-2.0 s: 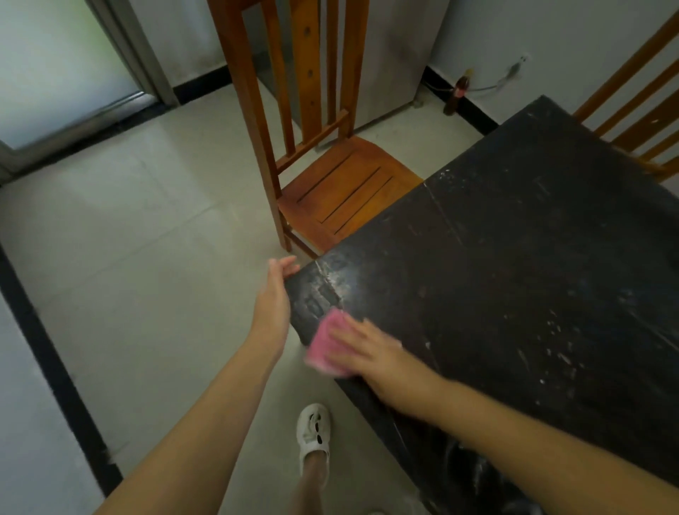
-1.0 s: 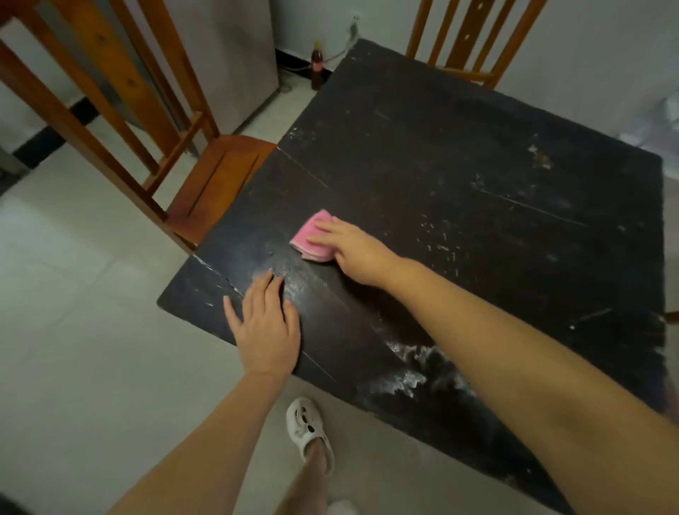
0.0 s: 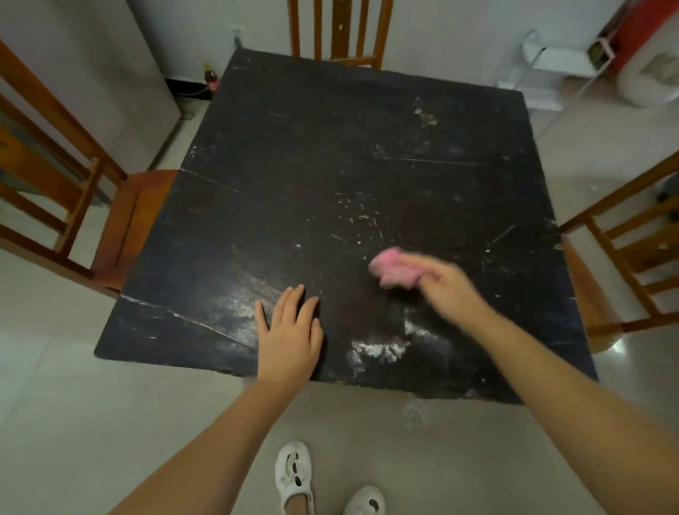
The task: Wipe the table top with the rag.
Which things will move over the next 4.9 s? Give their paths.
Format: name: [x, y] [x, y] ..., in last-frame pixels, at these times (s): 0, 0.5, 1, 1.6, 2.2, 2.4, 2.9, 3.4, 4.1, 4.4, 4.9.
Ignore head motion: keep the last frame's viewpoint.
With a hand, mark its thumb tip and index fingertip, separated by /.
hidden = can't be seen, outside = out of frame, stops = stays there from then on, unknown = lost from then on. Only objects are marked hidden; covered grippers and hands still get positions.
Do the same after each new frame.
pink rag: [395, 269] [445, 310] [411, 337] [362, 332] [388, 320] [456, 313] [384, 216] [321, 219] [380, 246] [395, 367] [473, 395]
left hand: [312, 320]/[310, 306] [315, 320]/[312, 302] [311, 320]/[313, 298] [272, 316]/[277, 305] [279, 321]/[278, 305] [292, 317]/[286, 301] [301, 316]/[284, 297] [231, 314]/[232, 297] [316, 317]/[311, 298] [357, 321]/[347, 303] [396, 329]/[379, 314]
right hand: [420, 279]/[395, 255] [464, 332]/[447, 299] [434, 366]/[420, 326] [392, 357]/[366, 329] [414, 347]/[394, 312] [465, 344]/[453, 312] [400, 236]/[383, 212] [349, 241]/[326, 221] [396, 260]/[376, 245] [426, 372]/[391, 360] [502, 397]/[465, 376]

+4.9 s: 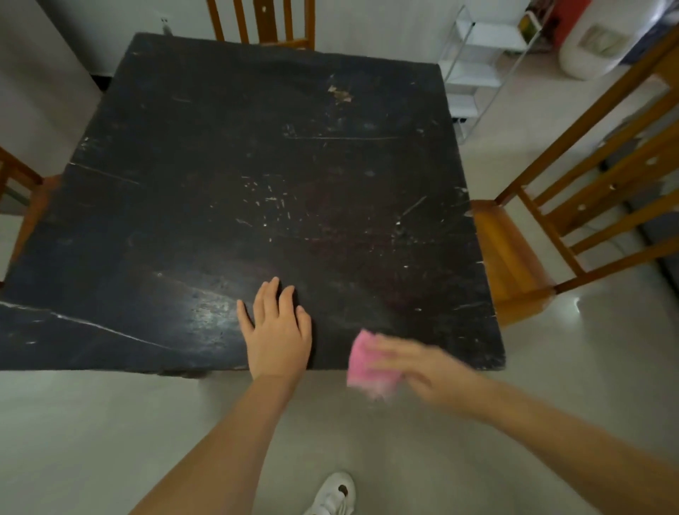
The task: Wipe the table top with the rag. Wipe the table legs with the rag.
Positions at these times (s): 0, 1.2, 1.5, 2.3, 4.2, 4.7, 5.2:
pink rag: [370, 364] [457, 429] [424, 375] [421, 367] hidden [389, 377] [404, 372]
left hand: [297, 308]/[288, 295] [392, 404]/[398, 384] [411, 373]/[417, 354] [419, 374]/[424, 341] [419, 364]/[425, 342] [413, 375]/[418, 362] [420, 365]/[424, 341]
right hand: [399, 363]/[362, 346] [457, 425]/[464, 409] [422, 377]/[422, 362] [419, 369]/[419, 358] unknown

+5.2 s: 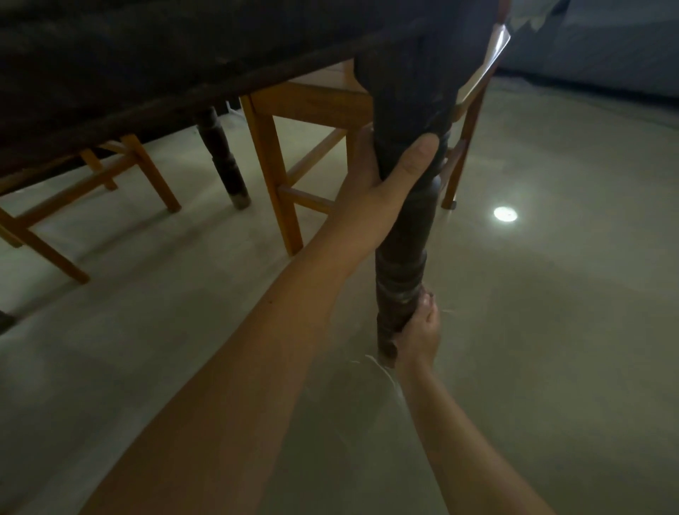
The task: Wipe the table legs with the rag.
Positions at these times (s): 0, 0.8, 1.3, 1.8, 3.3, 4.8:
pink rag: [423, 301] [435, 231] [420, 296] [652, 106] hidden outside
left hand: [431, 133]/[395, 123] [452, 127]/[403, 110] [438, 132]/[387, 120] [429, 218]/[368, 192] unknown
right hand: [423, 298]/[410, 288] [457, 208]/[442, 182] [423, 291]/[417, 285] outside/[671, 87] unknown

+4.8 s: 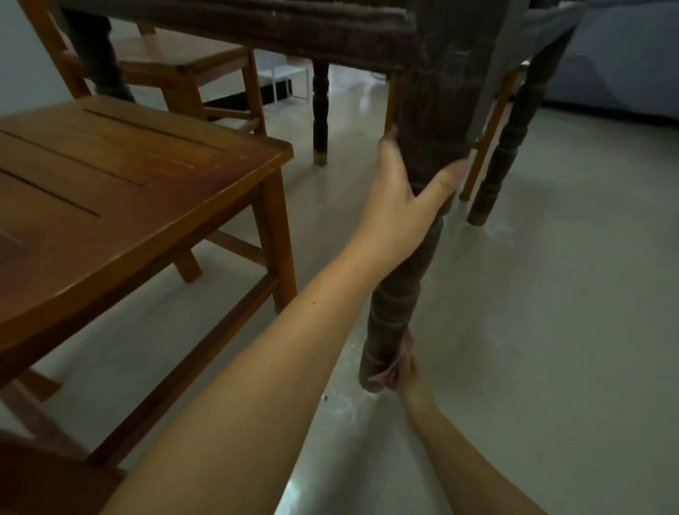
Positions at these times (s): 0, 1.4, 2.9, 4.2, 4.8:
pink rag: [395, 363] [359, 352] [416, 313] [424, 288] [395, 363]
right hand: [394, 346]/[393, 342] [380, 395]/[379, 375] [429, 304]/[417, 283] [423, 275]/[405, 269] [403, 340]/[391, 339]

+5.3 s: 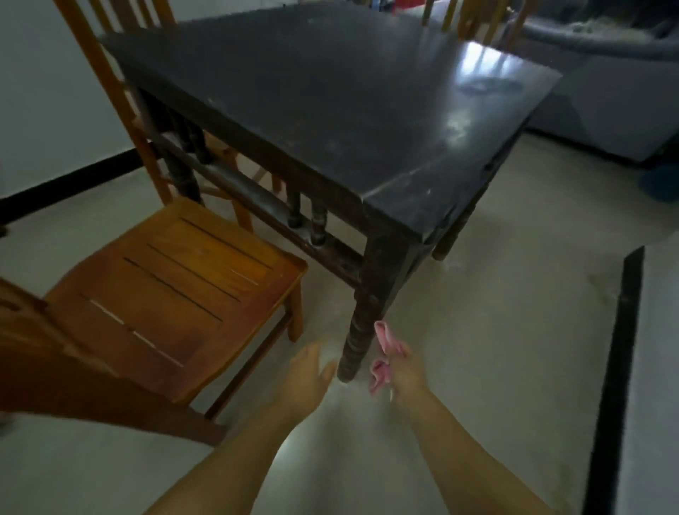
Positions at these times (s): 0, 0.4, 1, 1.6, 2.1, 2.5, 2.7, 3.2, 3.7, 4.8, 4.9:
pink rag: [384, 354] [234, 395] hidden hidden outside outside [10, 11] outside [20, 21] [185, 213] [189, 219]
left hand: [335, 359]/[321, 334] outside/[93, 483] unknown
right hand: [382, 338]/[374, 335] [271, 446]/[226, 390] unknown

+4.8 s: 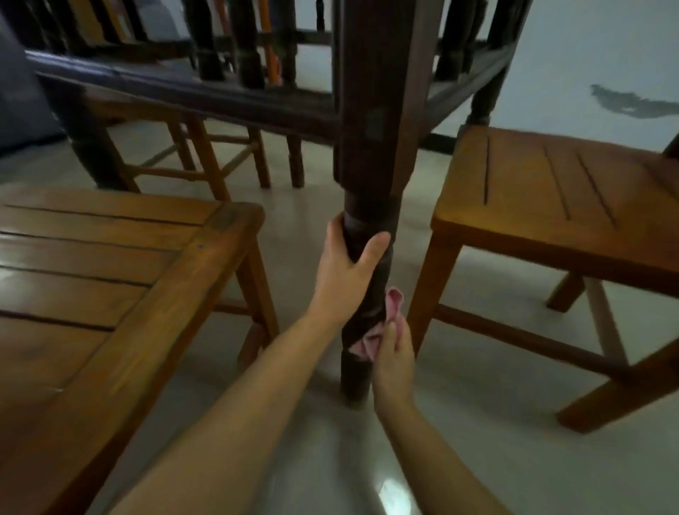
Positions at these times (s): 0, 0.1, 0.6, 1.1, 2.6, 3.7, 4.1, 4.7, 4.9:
pink rag: [379, 329] [378, 334] [387, 328] [375, 363] [381, 372] [384, 364] [380, 338] [388, 293] [388, 308]
right hand: [386, 315]/[380, 299] [388, 323]/[381, 308] [386, 334]/[382, 317] [378, 351]/[373, 338] [364, 383]/[365, 363] [388, 354]/[384, 354] [381, 324]/[374, 306] [389, 264]/[373, 256] [387, 302]/[375, 296]

